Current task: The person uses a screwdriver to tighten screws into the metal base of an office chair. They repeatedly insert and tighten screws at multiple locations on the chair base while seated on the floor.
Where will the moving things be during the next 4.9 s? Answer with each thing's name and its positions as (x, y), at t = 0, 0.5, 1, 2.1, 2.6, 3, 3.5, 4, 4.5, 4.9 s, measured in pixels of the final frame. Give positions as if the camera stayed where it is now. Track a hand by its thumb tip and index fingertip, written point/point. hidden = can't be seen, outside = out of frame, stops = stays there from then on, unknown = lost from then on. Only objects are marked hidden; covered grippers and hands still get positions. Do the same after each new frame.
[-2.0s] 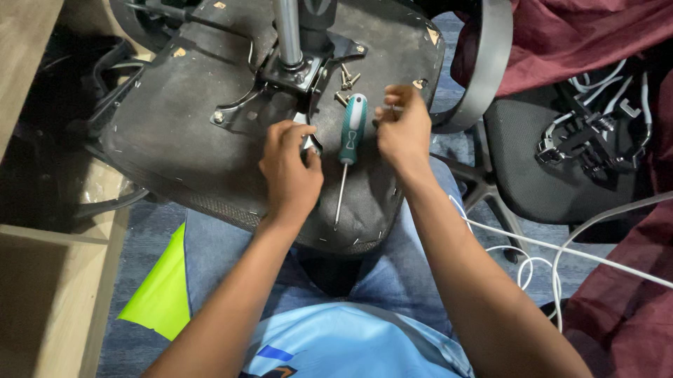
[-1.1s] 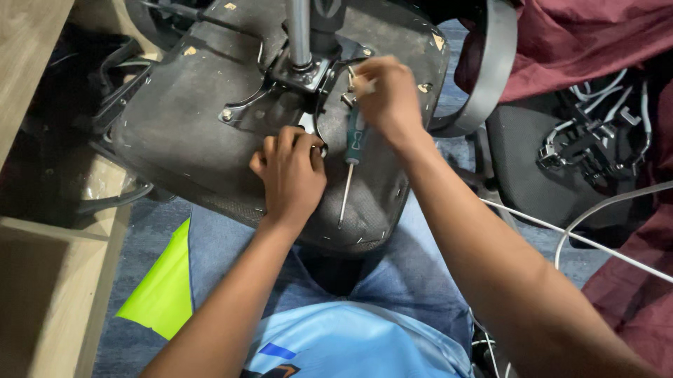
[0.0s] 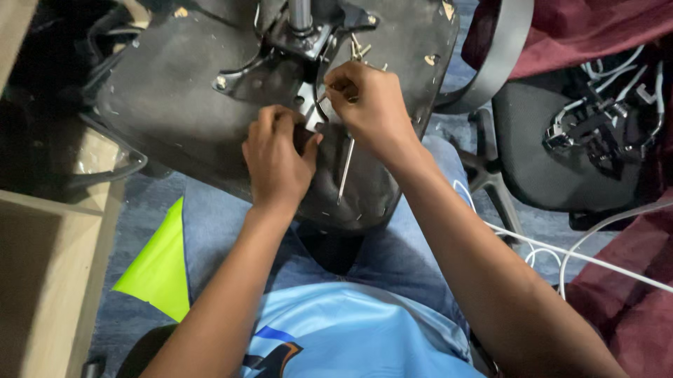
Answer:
teal and white screwdriver: (347, 163) (347, 163) (347, 163) (347, 163) (347, 163) (359, 106) (382, 65) (355, 41) (355, 52) (350, 65)
small metal screw: (322, 98) (315, 118) (308, 127) hidden (308, 124) (316, 121) (319, 118) (320, 120) (326, 132) (329, 135)
left hand: (319, 139)/(298, 121) (315, 137)/(305, 123) (314, 140)/(296, 117) (312, 142)/(297, 119) (313, 141)/(298, 117) (326, 130)/(308, 115) (328, 127)/(316, 110) (327, 124)/(322, 120) (331, 137)/(323, 133) (335, 142)/(324, 138)
right hand: (331, 91)/(333, 80) (322, 116)/(321, 109) (309, 120)/(331, 116) (305, 125)/(321, 107) (313, 124)/(313, 117) (348, 80)/(370, 55) (384, 41)/outside (365, 13)/outside (347, 62)/outside (343, 73)/outside

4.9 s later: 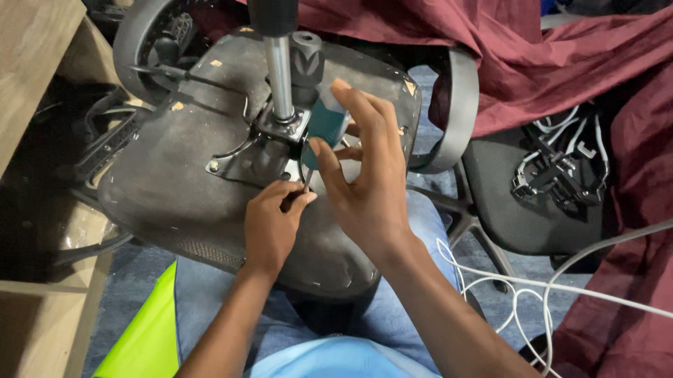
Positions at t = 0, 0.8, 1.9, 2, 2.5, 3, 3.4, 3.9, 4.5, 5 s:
teal and white screwdriver: (321, 139) (339, 116) (330, 136) (332, 132) (333, 136) (318, 131) (316, 123) (317, 129) (308, 124) (295, 126)
small metal screw: (307, 189) hidden (305, 196) (305, 194) (307, 197) (308, 200) (309, 202) (308, 201) (306, 199) (298, 196)
left hand: (313, 195)/(302, 191) (312, 186)/(307, 181) (315, 199)/(309, 189) (312, 198)/(306, 190) (317, 201)/(309, 193) (311, 204)/(310, 197) (312, 204)/(302, 201) (313, 203)/(299, 189) (317, 216)/(297, 181) (295, 212)/(289, 182)
right hand: (315, 145)/(340, 86) (330, 133)/(347, 78) (322, 152)/(340, 87) (325, 147)/(347, 91) (325, 149)/(345, 97) (310, 150)/(314, 97) (309, 143)/(320, 87) (308, 146)/(316, 91) (303, 145)/(310, 84) (280, 148)/(297, 83)

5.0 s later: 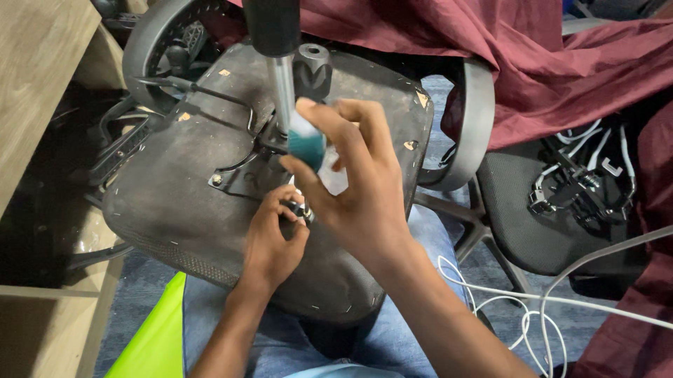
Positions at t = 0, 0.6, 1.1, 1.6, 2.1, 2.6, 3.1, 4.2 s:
teal and white screwdriver: (305, 145) (302, 145) (294, 150) (298, 155) (296, 147) (297, 149) (296, 148) (296, 161)
left hand: (303, 224)/(298, 193) (302, 221)/(295, 188) (298, 221)/(290, 189) (281, 216)/(287, 192) (284, 216)/(291, 193) (279, 214)/(288, 192) (287, 218)/(288, 196) (280, 212)/(286, 193)
right hand: (290, 164)/(307, 100) (298, 166)/(302, 107) (295, 167)/(289, 116) (286, 171)/(288, 114) (297, 167)/(293, 114) (289, 172)/(291, 118) (295, 168)/(291, 118) (284, 180)/(289, 124)

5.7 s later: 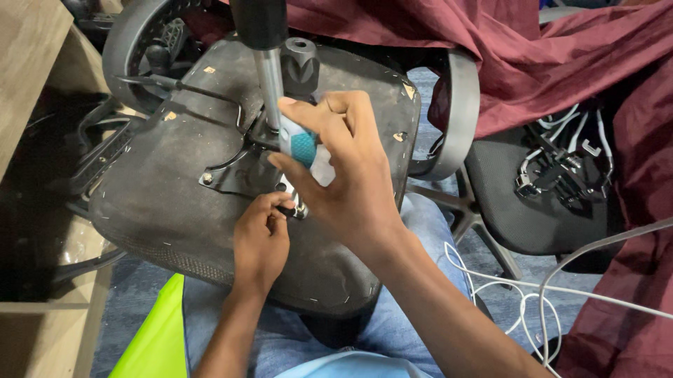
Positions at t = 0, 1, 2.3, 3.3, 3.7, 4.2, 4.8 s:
teal and white screwdriver: (298, 149) (296, 148) (304, 147) (312, 146) (312, 143) (305, 147) (306, 148)
small metal screw: (301, 210) (296, 212) (304, 211) (312, 210) stops
right hand: (279, 161)/(288, 96) (294, 164)/(294, 106) (311, 153)/(302, 96) (304, 162)/(310, 104) (316, 158)/(313, 98) (304, 170)/(305, 105) (298, 170)/(304, 113)

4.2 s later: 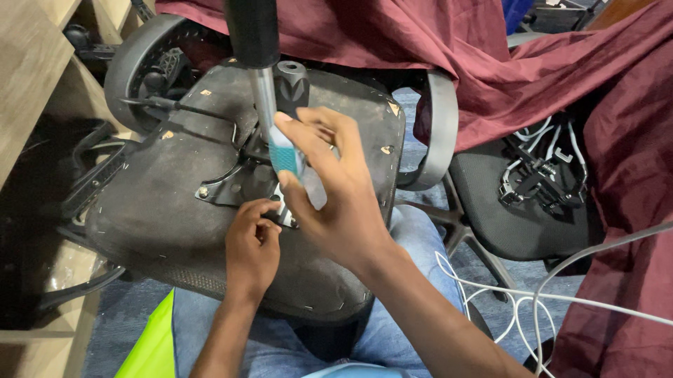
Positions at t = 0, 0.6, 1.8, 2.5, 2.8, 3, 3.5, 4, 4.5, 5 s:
right hand: (285, 181)/(284, 120) (280, 182)/(283, 127) (291, 182)/(285, 120) (275, 177)/(276, 126) (284, 177)/(286, 116) (288, 173)/(287, 120) (273, 179)/(282, 125) (278, 180)/(285, 122) (284, 167)/(285, 121) (281, 180)/(285, 126)

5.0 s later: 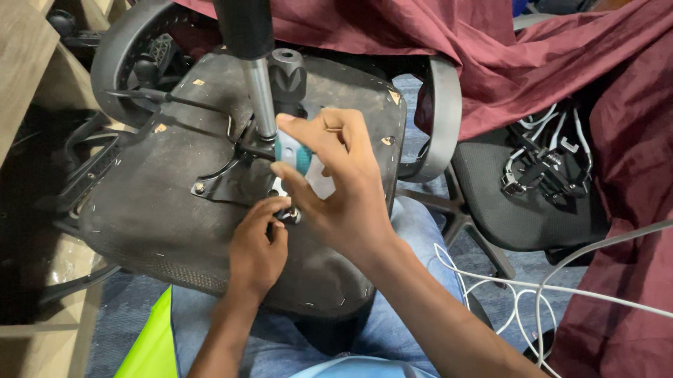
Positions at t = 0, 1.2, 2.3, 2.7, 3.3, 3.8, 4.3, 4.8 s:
teal and white screwdriver: (292, 158) (278, 156) (295, 158) (296, 153) (304, 157) (290, 157) (291, 157) (297, 156)
left hand: (278, 219)/(285, 198) (280, 224)/(289, 207) (280, 224)/(291, 206) (284, 228)/(293, 208) (281, 227)/(291, 210) (283, 229)/(285, 203) (285, 229)/(293, 205) (281, 227)/(284, 202)
right hand: (283, 175)/(286, 118) (267, 174)/(271, 115) (288, 166)/(298, 117) (291, 164)/(294, 108) (293, 172)/(305, 115) (291, 170)/(284, 113) (290, 164)/(286, 120) (288, 170)/(288, 115)

